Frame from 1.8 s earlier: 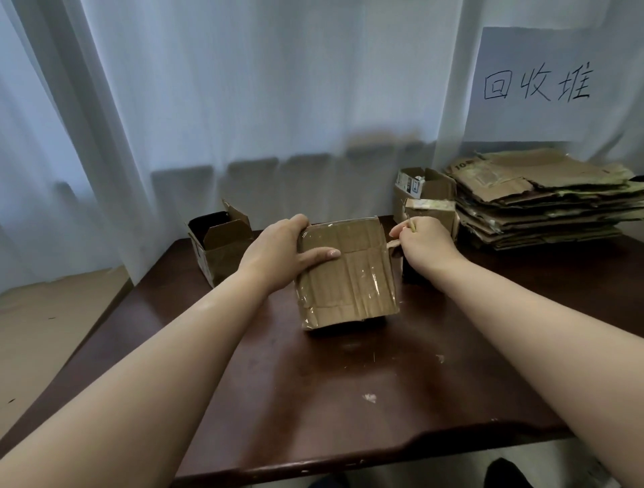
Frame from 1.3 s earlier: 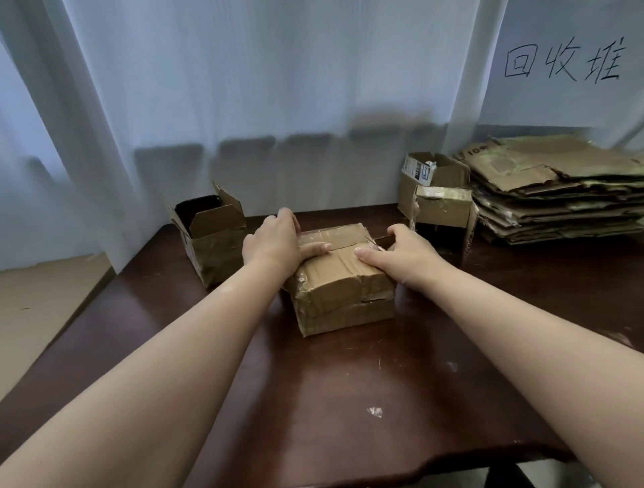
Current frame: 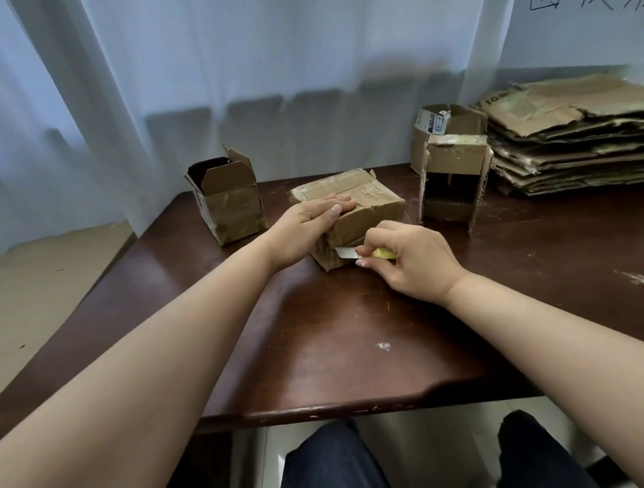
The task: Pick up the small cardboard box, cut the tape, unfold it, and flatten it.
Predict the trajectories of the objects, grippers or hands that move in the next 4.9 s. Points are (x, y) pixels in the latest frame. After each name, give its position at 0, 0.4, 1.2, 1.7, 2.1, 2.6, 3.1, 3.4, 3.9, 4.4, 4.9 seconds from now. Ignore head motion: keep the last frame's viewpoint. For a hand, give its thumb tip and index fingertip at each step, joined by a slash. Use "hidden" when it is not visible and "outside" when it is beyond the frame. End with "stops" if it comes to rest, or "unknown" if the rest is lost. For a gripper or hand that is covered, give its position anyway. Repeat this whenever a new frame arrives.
yellow utility knife: (370, 254) (369, 253) (405, 239) (395, 248) (446, 235) (419, 231) (406, 229) (406, 239) (426, 233) (423, 237) (396, 236)
left hand: (338, 210)/(353, 205) (340, 210)/(354, 204) (345, 220)/(355, 205) (348, 220)/(357, 205) (342, 221)/(352, 207) (343, 213)/(350, 198) (343, 213)/(348, 203) (343, 213)/(347, 203) (342, 204)/(340, 190) (344, 230)/(354, 201) (358, 218)/(353, 196)
right hand: (358, 260)/(364, 256) (356, 260)/(363, 256) (398, 236)/(400, 234) (385, 249)/(388, 245) (436, 232)/(439, 232) (412, 231)/(411, 228) (404, 229)/(397, 223) (408, 235)/(398, 227) (424, 232)/(424, 228) (423, 237)/(419, 232) (397, 240)/(395, 228)

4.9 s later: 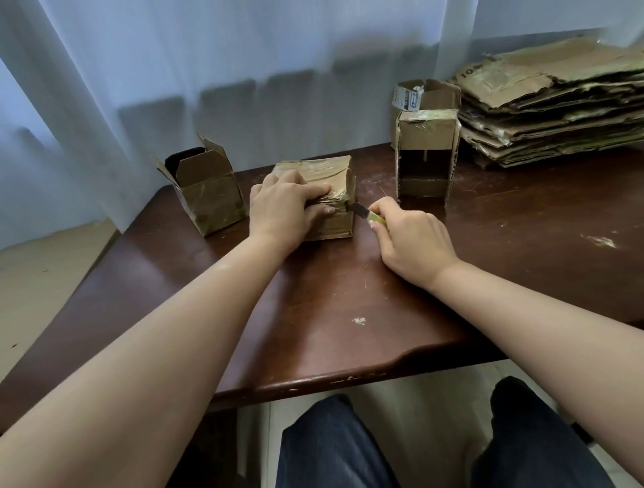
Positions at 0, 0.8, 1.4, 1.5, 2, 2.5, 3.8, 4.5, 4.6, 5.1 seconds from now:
yellow utility knife: (370, 215) (374, 210) (377, 213) (376, 214) (367, 220) (385, 218) (365, 214) (360, 215) (358, 218) (337, 235)
left hand: (333, 201)/(328, 178) (349, 191)/(334, 186) (350, 192)/(329, 197) (351, 191)/(330, 198) (348, 188)/(334, 185) (310, 215)/(312, 198) (314, 230)/(307, 201) (301, 221)/(304, 197) (297, 230)/(303, 196) (281, 210)/(296, 188)
right hand: (371, 219)/(369, 208) (383, 223)/(382, 212) (387, 226)/(384, 216) (386, 227)/(384, 214) (378, 231)/(379, 220) (383, 219)/(385, 218) (340, 221)/(350, 187) (352, 218)/(349, 186) (349, 220)/(347, 188) (332, 243)/(342, 225)

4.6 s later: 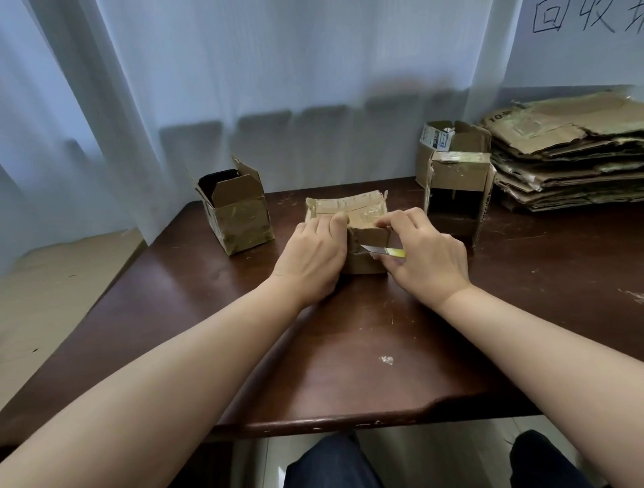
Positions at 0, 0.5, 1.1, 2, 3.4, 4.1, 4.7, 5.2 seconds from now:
yellow utility knife: (386, 252) (364, 268) (332, 263) (357, 254) (393, 248) (388, 285) (399, 217) (427, 233)
left hand: (325, 258)/(332, 225) (310, 237)/(326, 217) (320, 233)/(336, 222) (319, 232)/(334, 222) (336, 229)/(329, 231) (354, 243)/(320, 232) (332, 256)/(333, 231) (299, 248)/(316, 216)
right hand: (377, 253)/(378, 221) (359, 275)/(371, 258) (340, 269)/(355, 264) (365, 266)/(376, 266) (376, 242)/(391, 229) (363, 285)/(362, 282) (363, 237)/(401, 206) (409, 248)/(388, 226)

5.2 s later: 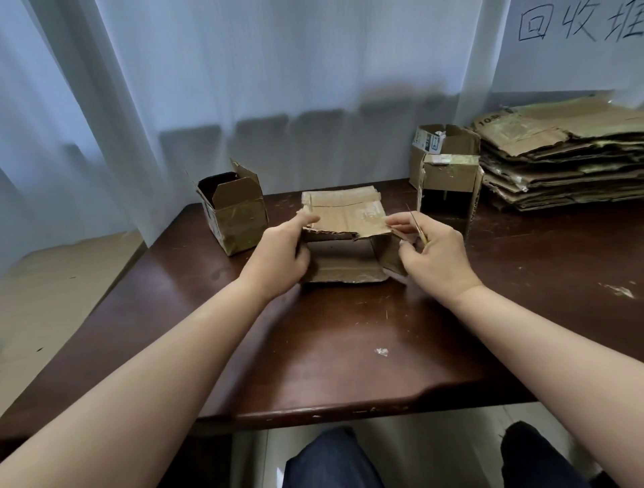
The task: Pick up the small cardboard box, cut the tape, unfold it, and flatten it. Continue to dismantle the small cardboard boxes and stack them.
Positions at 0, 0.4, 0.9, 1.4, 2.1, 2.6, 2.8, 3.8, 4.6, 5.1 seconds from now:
small taped brown cardboard box: (346, 233) (352, 260) (354, 264) (350, 273) (350, 275) (352, 262) (348, 263) (593, 40) (575, 110) (570, 99)
yellow utility knife: (420, 231) (436, 236) (413, 240) (371, 255) (371, 251) (401, 216) (408, 252) outside (640, 105) outside
left hand: (297, 247)/(313, 216) (334, 300)/(351, 264) (357, 282)/(345, 252) (358, 272)/(340, 236) (359, 267)/(340, 240) (311, 226)/(306, 217) (306, 259)/(284, 272) (536, 52)/(506, 55) (559, 109)/(531, 114) (537, 102)/(520, 93)
right hand: (403, 246)/(383, 225) (412, 237)/(417, 252) (388, 260)/(404, 257) (354, 254)/(360, 234) (364, 249)/(367, 230) (400, 214)/(410, 226) (391, 249)/(412, 267) outside (635, 102)/outside outside

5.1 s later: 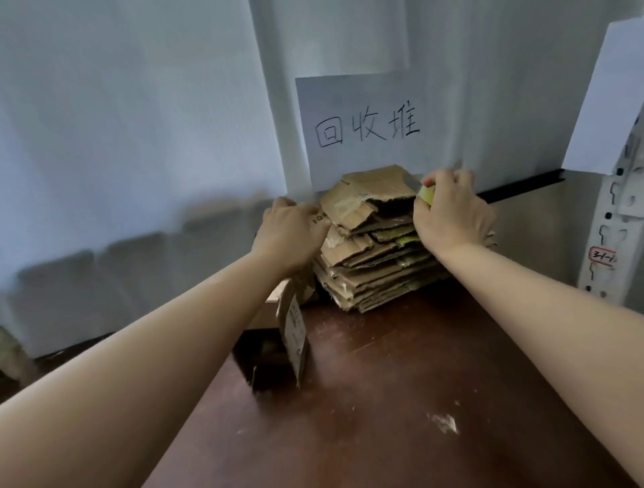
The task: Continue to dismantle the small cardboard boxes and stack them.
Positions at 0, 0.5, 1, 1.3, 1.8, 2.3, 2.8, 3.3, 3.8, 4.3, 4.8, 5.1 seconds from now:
small cardboard box with white shipping label: (275, 335) (253, 352) (176, 407) (136, 408) (152, 410) (154, 418) (159, 424) (166, 417) (170, 416) (171, 412) (110, 427) (153, 422)
yellow utility knife: (425, 193) (337, 325) (237, 365) (168, 388) (150, 431) (113, 469) (132, 455) (264, 384) (243, 381) (242, 391) (259, 407) (206, 434)
left hand: (326, 218)/(316, 205) (247, 350)/(228, 297) (148, 464)/(107, 368) (140, 471)/(86, 390) (143, 472)/(88, 391) (145, 485)/(95, 400) outside/(108, 407) outside/(108, 405) outside/(112, 399) (152, 484)/(116, 401) (125, 469)/(42, 397) (143, 487)/(94, 392)
right hand: (420, 193)/(429, 181) (324, 319)/(331, 324) (208, 368)/(221, 388) (140, 398)/(170, 371) (138, 445)/(155, 417) (109, 467)/(139, 449) (156, 441)/(154, 443) (269, 382)/(279, 380) (236, 382)/(237, 383) (247, 392)/(254, 404) (254, 410)/(258, 406) (193, 436)/(193, 425)

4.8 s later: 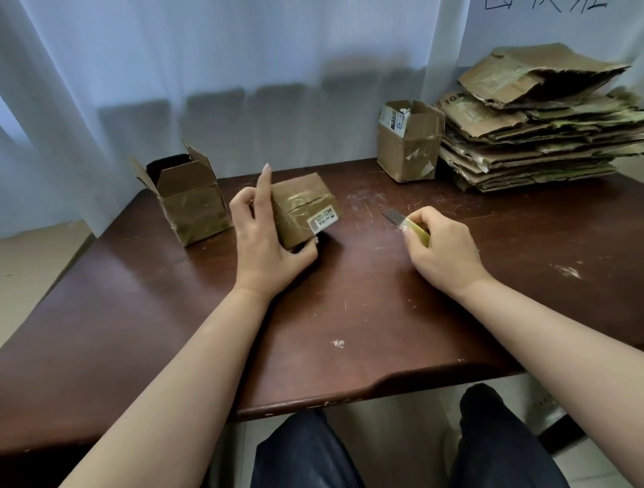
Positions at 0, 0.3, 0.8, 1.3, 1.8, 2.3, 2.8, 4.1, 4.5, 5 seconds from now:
small cardboard box with white shipping label: (300, 210) (328, 216) (345, 217) (352, 216) (352, 217) (348, 213) (335, 206) (344, 228) (349, 235) (352, 247)
yellow utility knife: (409, 225) (381, 224) (389, 224) (403, 231) (402, 230) (388, 230) (385, 242) (377, 218) (378, 227) (394, 230)
left hand: (313, 238)/(266, 172) (320, 255)/(300, 178) (351, 238)/(353, 201) (365, 213)/(365, 191) (373, 212)/(368, 192) (363, 203)/(364, 190) (330, 173)/(338, 168) (335, 236)/(335, 201) (338, 231)/(329, 200) (336, 229)/(330, 221)
right hand: (406, 226)/(406, 226) (373, 223)/(370, 218) (387, 227)/(384, 225) (407, 233)/(406, 231) (406, 235)/(406, 233) (400, 244)/(399, 232) (396, 246)/(398, 243) (359, 227)/(362, 189) (364, 243)/(375, 205) (380, 228)/(378, 223)

